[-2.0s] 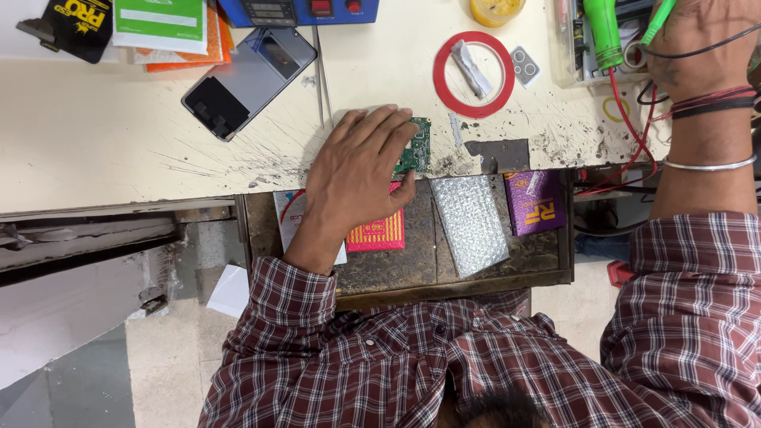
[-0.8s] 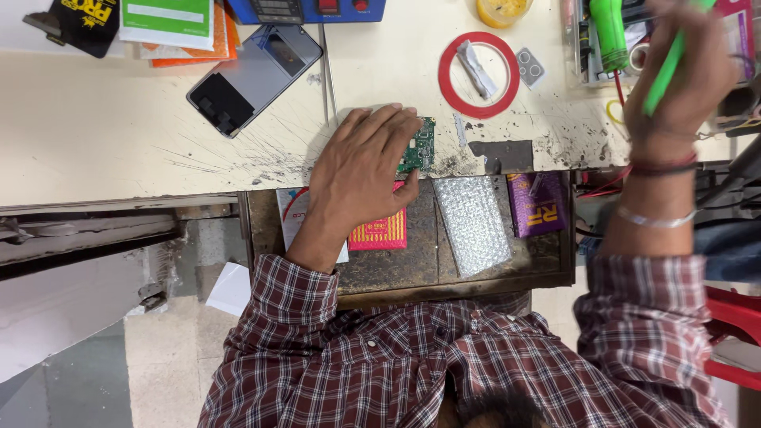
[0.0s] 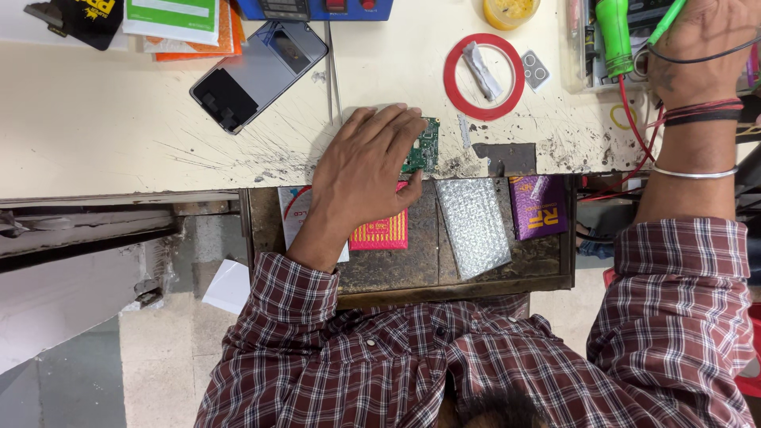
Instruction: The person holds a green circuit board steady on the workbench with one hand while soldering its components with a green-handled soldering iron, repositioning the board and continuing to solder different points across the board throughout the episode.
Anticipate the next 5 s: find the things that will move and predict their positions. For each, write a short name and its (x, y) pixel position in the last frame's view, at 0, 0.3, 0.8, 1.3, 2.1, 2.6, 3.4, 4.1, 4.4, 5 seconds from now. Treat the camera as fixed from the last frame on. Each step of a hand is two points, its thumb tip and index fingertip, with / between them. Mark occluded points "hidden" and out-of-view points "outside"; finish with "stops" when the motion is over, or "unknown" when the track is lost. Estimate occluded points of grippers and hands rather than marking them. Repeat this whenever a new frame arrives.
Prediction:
green-handled soldering iron: (703, 49) (712, 45) (553, 153) (540, 141) (548, 154) (546, 154) (536, 157) (522, 163) (520, 165) (543, 151)
small green circuit board: (422, 145) (424, 144) (421, 144) (421, 144) (423, 146) (422, 149) (415, 158) (408, 162) (408, 163) (425, 152)
left hand: (417, 170)/(418, 119) (418, 171)/(418, 119) (420, 171)/(418, 108) (418, 168)/(415, 103) (417, 169)/(420, 120) (417, 170)/(419, 122) (414, 176)/(421, 127) (408, 181)/(413, 139) (407, 180)/(412, 138) (423, 178)/(425, 125)

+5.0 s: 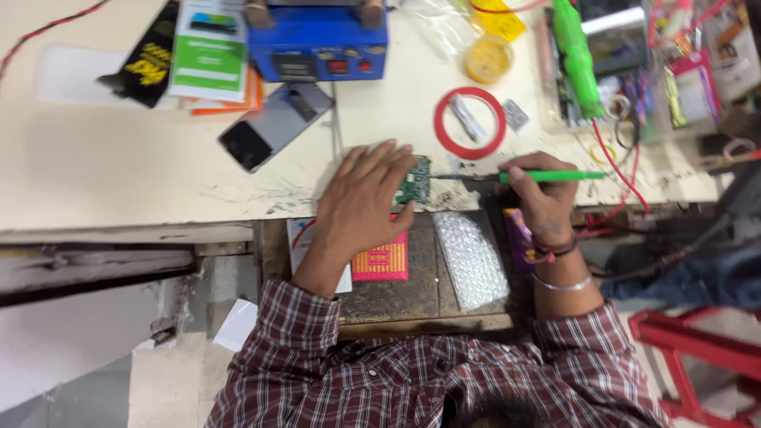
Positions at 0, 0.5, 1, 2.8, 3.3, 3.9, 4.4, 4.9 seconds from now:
green-handled soldering iron: (521, 177) (524, 169) (529, 165) (526, 171) (526, 174) (524, 172) (542, 179) (550, 181)
small green circuit board: (413, 181) (417, 175) (421, 176) (419, 176) (419, 176) (419, 176) (426, 181) (428, 183)
right hand: (513, 169)/(506, 169) (520, 162)/(512, 161) (524, 158)/(516, 156) (518, 164)/(512, 163) (517, 166)/(511, 164) (517, 166)/(510, 164) (535, 169)/(527, 172) (542, 172)/(534, 179)

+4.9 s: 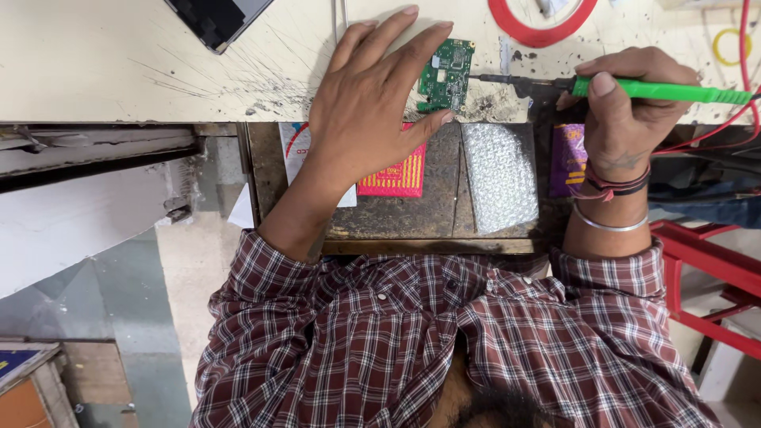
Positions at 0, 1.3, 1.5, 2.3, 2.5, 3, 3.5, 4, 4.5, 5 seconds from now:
green-handled soldering iron: (611, 87) (601, 94) (601, 97) (595, 108) stops
left hand: (446, 112)/(442, 26) (437, 109)/(438, 37) (438, 109)/(438, 37) (433, 107)/(440, 39) (433, 107)/(442, 39) (434, 108)/(440, 41) (433, 108)/(441, 42) stops
right hand: (605, 74)/(589, 80) (592, 80)/(578, 88) (592, 84)/(577, 88) (581, 99)/(573, 100) (578, 99)/(571, 98) (575, 100)/(568, 98) (573, 98)/(568, 99) (574, 98)/(566, 99) (577, 104)/(572, 100) (577, 106)/(573, 100)

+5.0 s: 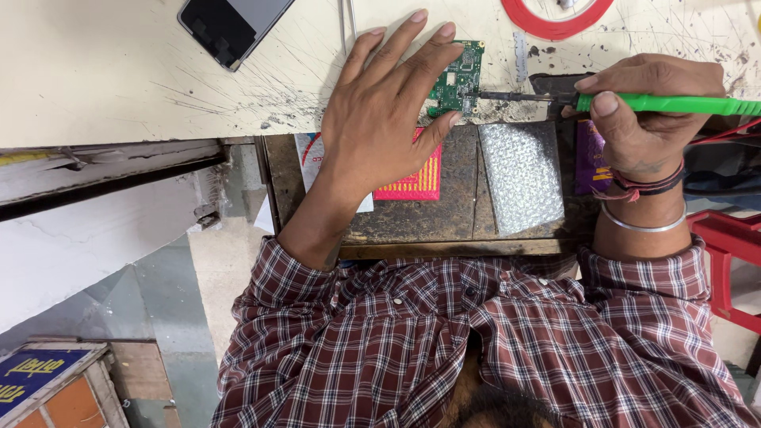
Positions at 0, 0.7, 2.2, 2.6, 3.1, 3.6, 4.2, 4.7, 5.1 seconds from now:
green-handled soldering iron: (622, 102) (604, 105) (638, 104) stops
right hand: (601, 97)/(597, 91) (586, 96)/(582, 96) (630, 90)/(621, 92) (639, 87)/(621, 86) (642, 86)/(627, 88) (640, 86)/(628, 88) (637, 82)/(619, 88) (639, 91)/(617, 90) (633, 86)/(615, 89)

